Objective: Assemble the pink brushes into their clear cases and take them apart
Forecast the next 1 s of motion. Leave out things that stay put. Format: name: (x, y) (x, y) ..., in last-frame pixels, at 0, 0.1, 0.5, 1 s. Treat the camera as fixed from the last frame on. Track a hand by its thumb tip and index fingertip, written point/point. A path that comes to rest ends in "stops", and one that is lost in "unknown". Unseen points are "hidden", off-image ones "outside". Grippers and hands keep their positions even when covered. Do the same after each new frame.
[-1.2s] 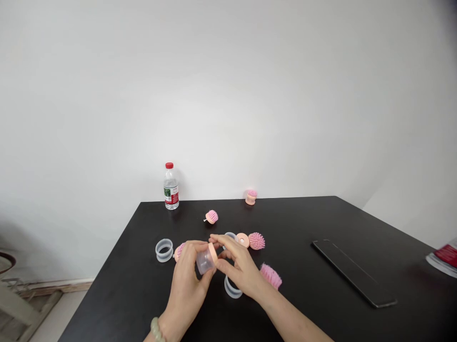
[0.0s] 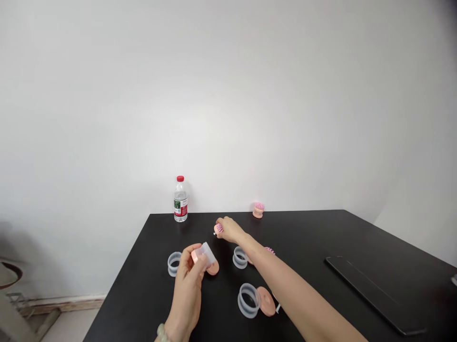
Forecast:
clear plastic case: (206, 255) (203, 253) (215, 262) (226, 280)
peach round cap: (196, 256) (193, 255) (207, 267) (215, 276)
pink brush head: (218, 229) (221, 224) (242, 262) (247, 278)
left hand: (204, 250)/(201, 247) (199, 246)/(202, 252) (208, 254)/(218, 261) (224, 265)/(224, 280)
right hand: (214, 231)/(215, 225) (218, 232)/(218, 224) (236, 275)/(232, 249) (235, 303)/(235, 270)

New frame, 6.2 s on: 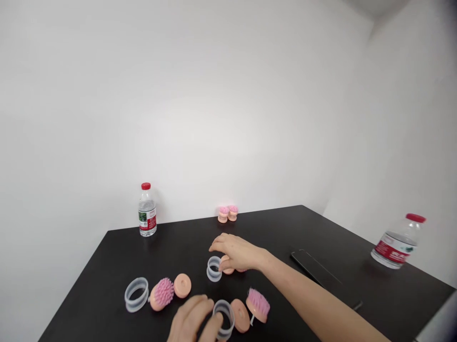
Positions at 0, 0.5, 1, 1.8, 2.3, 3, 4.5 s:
clear plastic case: (214, 269) (214, 269) (216, 269) (209, 301) (212, 315) (213, 319) (209, 313)
pink brush head: hidden (241, 261) (240, 263) (245, 275) (235, 296) (235, 307) (227, 303)
right hand: (219, 270)/(210, 253) (236, 270)/(229, 252) (241, 277)/(231, 252) (249, 283)/(239, 266) (237, 310)/(228, 285) (235, 337)/(225, 292) outside/(219, 273)

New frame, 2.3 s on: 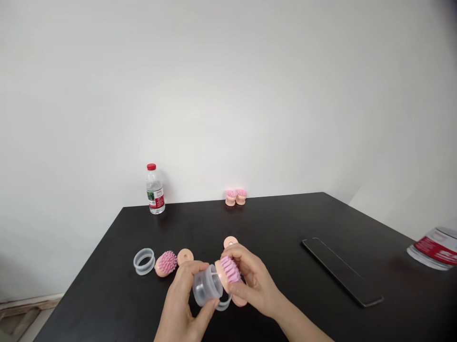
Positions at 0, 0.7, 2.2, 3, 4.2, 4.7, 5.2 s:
clear plastic case: (207, 286) (207, 289) (204, 284) (206, 286) (201, 283) (203, 287) (197, 282)
pink brush head: (228, 273) (226, 283) (221, 278) (222, 280) (217, 277) (221, 278) (211, 268)
left hand: (211, 293)/(207, 270) (219, 298)/(211, 275) (218, 292)/(212, 273) (220, 296)/(211, 273) (216, 292)/(207, 271) (216, 292)/(210, 275) (209, 282)/(199, 263)
right hand: (228, 286)/(223, 262) (223, 308)/(218, 268) (220, 319)/(217, 251) (221, 311)/(217, 252) (219, 309)/(213, 258) (217, 300)/(216, 262) (233, 253)/(226, 239)

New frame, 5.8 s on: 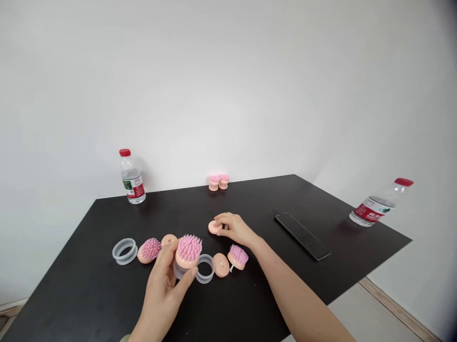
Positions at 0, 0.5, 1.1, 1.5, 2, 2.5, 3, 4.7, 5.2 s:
clear plastic case: (183, 268) (189, 257) (189, 259) (190, 263) (191, 267) (190, 270) (192, 262) (203, 193) (202, 189)
pink brush head: (189, 251) (171, 251) (169, 263) (170, 267) (171, 271) (171, 272) (174, 271) (204, 188) (202, 183)
peach round cap: (215, 226) (210, 238) (201, 258) (202, 261) (203, 266) (202, 269) (202, 258) (202, 196) (201, 191)
left hand: (195, 263)/(186, 242) (187, 257)/(181, 244) (192, 269)/(179, 242) (196, 281)/(183, 252) (197, 293)/(184, 256) (194, 294)/(187, 263) (202, 282)/(184, 255) unknown
right hand: (217, 233)/(215, 231) (214, 247)/(216, 245) (202, 278)/(199, 244) (203, 286)/(197, 245) (206, 295)/(198, 247) (208, 277)/(197, 261) (212, 292)/(194, 240) (202, 192)/(205, 189) (202, 189)/(205, 185)

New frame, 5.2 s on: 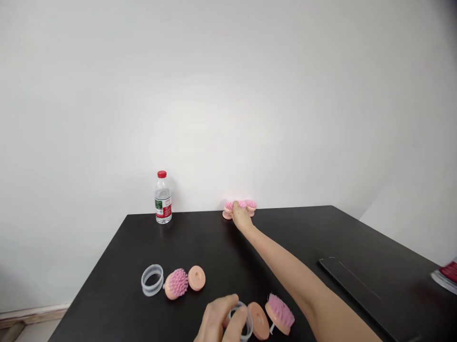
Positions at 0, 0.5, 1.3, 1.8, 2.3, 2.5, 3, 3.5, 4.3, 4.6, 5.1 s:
clear plastic case: (241, 321) (241, 321) (240, 323) (229, 312) (229, 314) (233, 319) (237, 322) (239, 327) (232, 314) (248, 332) (236, 324)
peach round cap: (258, 321) (258, 321) (258, 321) (255, 314) (255, 303) (252, 319) (254, 323) (258, 332) (244, 307) (254, 329) (246, 314)
right hand: (229, 214)/(231, 209) (237, 220)/(236, 214) (268, 340)/(253, 297) (254, 320)/(248, 308) (248, 329)/(242, 297) outside/(241, 302) outside/(242, 305) outside/(246, 315) (248, 328)/(233, 288) (237, 301)/(249, 329) outside/(242, 314)

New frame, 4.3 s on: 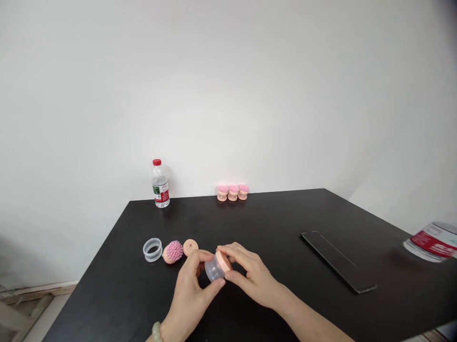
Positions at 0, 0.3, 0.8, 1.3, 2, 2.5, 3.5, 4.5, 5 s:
clear plastic case: (214, 268) (225, 278) (216, 274) (209, 270) (215, 263) (216, 267) (219, 269) (223, 278) (219, 270)
peach round cap: (224, 262) (233, 280) (225, 268) (211, 257) (204, 262) (207, 267) (209, 270) (213, 276) (210, 272)
pink brush head: (259, 270) (259, 270) (259, 270) (259, 270) (236, 261) (233, 265) (235, 267) (239, 278) (235, 266)
left hand: (221, 277)/(215, 263) (215, 280)/(230, 283) (217, 278)/(217, 269) (215, 269)/(211, 250) (211, 260)/(211, 249) (219, 269)/(217, 256) (223, 275)/(221, 264) (228, 288)/(222, 279) (228, 289)/(216, 259)
right hand: (224, 275)/(216, 250) (220, 260)/(229, 281) (222, 287)/(222, 268) (267, 293)/(246, 258) (232, 286)/(227, 249) (223, 292)/(225, 249) (227, 291)/(228, 258) (231, 307)/(228, 275) (234, 300)/(226, 256)

